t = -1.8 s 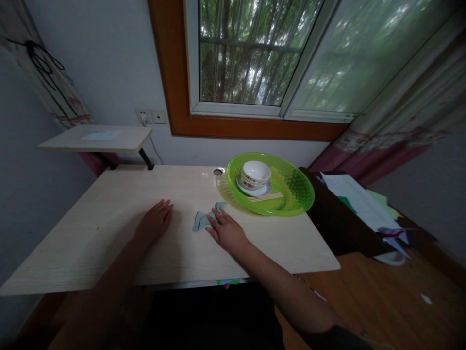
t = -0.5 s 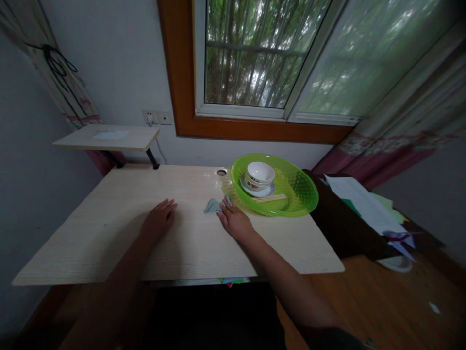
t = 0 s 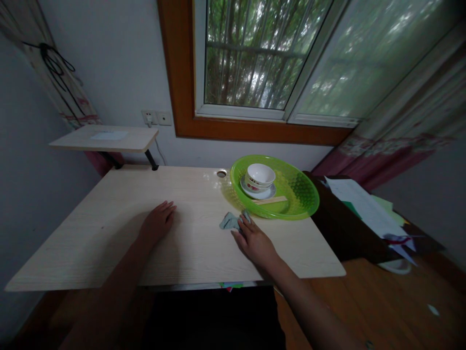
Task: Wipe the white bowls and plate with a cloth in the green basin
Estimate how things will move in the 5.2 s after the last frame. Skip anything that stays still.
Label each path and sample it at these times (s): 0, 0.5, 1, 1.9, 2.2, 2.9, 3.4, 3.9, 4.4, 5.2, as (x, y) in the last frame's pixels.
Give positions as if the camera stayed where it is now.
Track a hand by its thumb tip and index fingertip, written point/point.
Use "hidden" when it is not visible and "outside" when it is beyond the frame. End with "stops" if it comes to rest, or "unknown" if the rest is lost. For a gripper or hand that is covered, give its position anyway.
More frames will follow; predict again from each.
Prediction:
small light blue cloth: (234, 221) (212, 200) (208, 216) (235, 211) (231, 203) (200, 222) (219, 208) (159, 221) (208, 231) (163, 187)
left hand: (174, 214)/(177, 207) (173, 214)/(177, 207) (193, 221)/(197, 207) (236, 212)/(242, 209) (227, 203)/(234, 199) (192, 230)/(202, 223) (211, 214)/(222, 209) (149, 230)/(161, 218) (200, 242)/(211, 233) (163, 191)/(167, 188)
right hand: (236, 234)/(237, 221) (212, 214)/(216, 200) (228, 219)/(221, 208) (241, 220)/(236, 220) (235, 221)/(230, 218) (240, 216)/(235, 216) (240, 217)/(235, 215) (239, 216)/(234, 216) (240, 216)/(235, 215) (240, 215)/(234, 212)

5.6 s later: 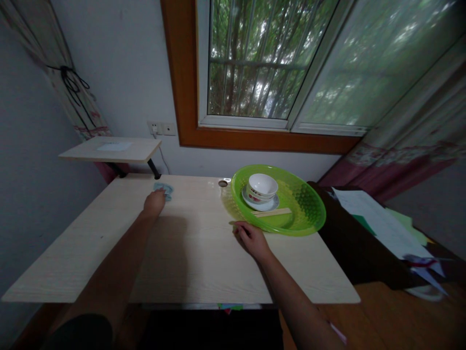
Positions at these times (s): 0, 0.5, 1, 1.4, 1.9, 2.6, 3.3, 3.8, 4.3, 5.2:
small light blue cloth: (163, 192) (217, 199) (228, 195) (199, 188) (184, 212) (220, 216) (158, 207) (158, 238) (212, 225) (207, 191)
left hand: (165, 196)/(168, 193) (213, 205)/(221, 201) (227, 201)/(232, 200) (196, 194)/(202, 190) (177, 223)/(187, 216) (213, 226)/(223, 220) (148, 221)/(158, 212) (145, 255)/(160, 242) (205, 236)/(216, 230) (204, 198)/(211, 194)
right hand: (239, 228)/(233, 224) (243, 226)/(237, 224) (238, 232)/(233, 231) (237, 231)/(232, 234) (239, 229)/(234, 233) (241, 226)/(236, 235) (240, 226)/(236, 236) (238, 227)/(237, 239) (240, 228)/(235, 232) (241, 228)/(237, 236)

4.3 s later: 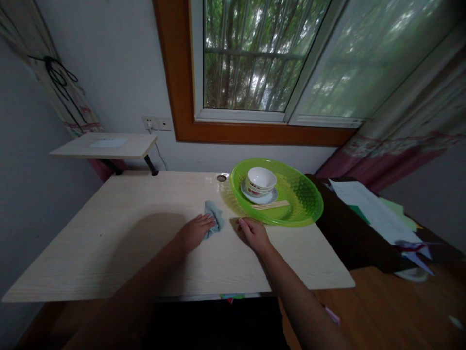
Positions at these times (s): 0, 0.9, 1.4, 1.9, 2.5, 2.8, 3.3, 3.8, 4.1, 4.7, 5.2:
small light blue cloth: (212, 219) (205, 186) (187, 197) (219, 232) (234, 213) (223, 202) (237, 242) (214, 243) (180, 211) (180, 235) (200, 200)
left hand: (205, 230)/(216, 224) (203, 193)/(210, 189) (183, 207)/(191, 201) (208, 248)/(220, 240) (233, 219)/(240, 217) (221, 212)/(228, 207) (229, 254)/(240, 248) (195, 255)/(211, 252) (167, 224)/(179, 217) (164, 250)/(180, 243) (195, 210)/(203, 205)
right hand: (240, 221)/(235, 225) (240, 221)/(237, 229) (244, 219)/(240, 228) (248, 222)/(243, 230) (248, 224)/(246, 233) (249, 222)/(245, 230) (253, 223)/(248, 229) (252, 221)/(248, 230) (251, 221)/(247, 229) stops

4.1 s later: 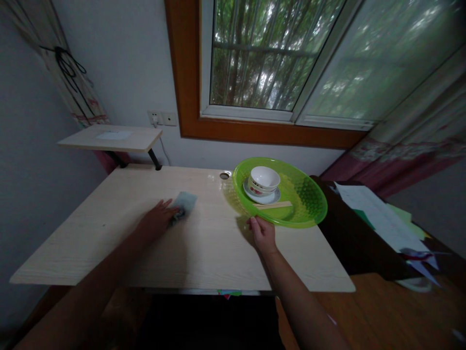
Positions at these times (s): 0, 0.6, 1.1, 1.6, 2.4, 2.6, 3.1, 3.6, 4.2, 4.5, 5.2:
small light blue cloth: (182, 206) (181, 230) (202, 196) (186, 179) (201, 215) (209, 218) (204, 210) (206, 209) (202, 202) (197, 192) (198, 210)
left hand: (168, 218)/(181, 212) (164, 243)/(181, 238) (196, 206)/(205, 202) (186, 187)/(191, 183) (196, 227)/(203, 222) (203, 219)/(208, 220) (181, 195)/(184, 199) (191, 208)/(192, 200) (182, 196)/(180, 189) (173, 188)/(173, 183) (179, 212)/(182, 209)
right hand: (252, 219)/(248, 228) (250, 219)/(248, 228) (250, 218)/(247, 226) (249, 219)/(247, 227) (246, 220)/(245, 228) (244, 220)/(241, 226) (241, 221)/(238, 224) (221, 220)/(222, 213) (221, 199)/(222, 201) (221, 196)/(220, 196) (214, 225)/(213, 222)

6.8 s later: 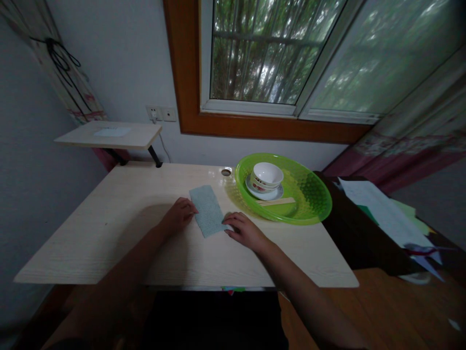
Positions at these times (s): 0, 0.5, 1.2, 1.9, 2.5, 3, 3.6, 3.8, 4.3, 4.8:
left hand: (193, 214)/(199, 213) (206, 240)/(208, 230) (201, 227)/(205, 226) (191, 213)/(192, 213) (192, 208)/(191, 210) (194, 209)/(194, 209) (191, 211)/(192, 205) (191, 212)/(194, 205) (190, 210)/(191, 203) (191, 208)/(189, 198)
right hand: (227, 231)/(222, 224) (227, 226)/(225, 227) (223, 232)/(219, 223) (216, 216)/(217, 216) (212, 207)/(213, 208) (216, 207)/(216, 209) (217, 206)/(215, 200) (214, 206)/(213, 201) (211, 204)/(208, 201) (211, 203)/(209, 200)

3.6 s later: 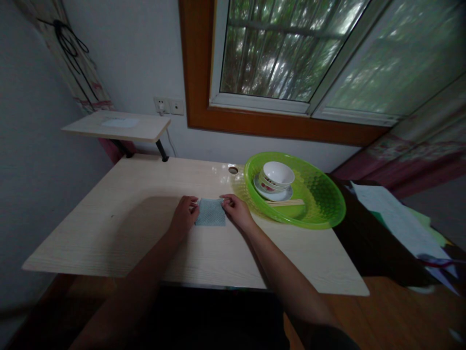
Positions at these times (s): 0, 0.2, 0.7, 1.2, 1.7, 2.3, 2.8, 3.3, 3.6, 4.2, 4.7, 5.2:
small light blue cloth: (210, 212) (210, 212) (210, 212) (209, 212) (209, 212) (211, 213) (213, 213) (211, 218) (221, 195) (245, 179) (249, 178) (245, 180)
left hand: (197, 207)/(198, 202) (197, 209)/(200, 202) (196, 207)/(198, 200) (197, 204)/(195, 194) (198, 203)/(198, 195) (210, 232)/(214, 223) (203, 219)/(209, 217) (202, 211)/(200, 198) (192, 202)/(190, 192) (197, 204)/(196, 195) (197, 204)/(197, 196) (198, 206)/(200, 200)
right hand: (223, 204)/(222, 198) (221, 204)/(219, 199) (218, 202)/(215, 198) (218, 201)/(216, 198) (222, 199)/(220, 196) (221, 233)/(219, 223) (225, 224)/(223, 220) (216, 216)/(215, 217) (228, 188)/(228, 190) (255, 170)/(255, 173) (261, 172)/(261, 176) (247, 175)/(248, 171)

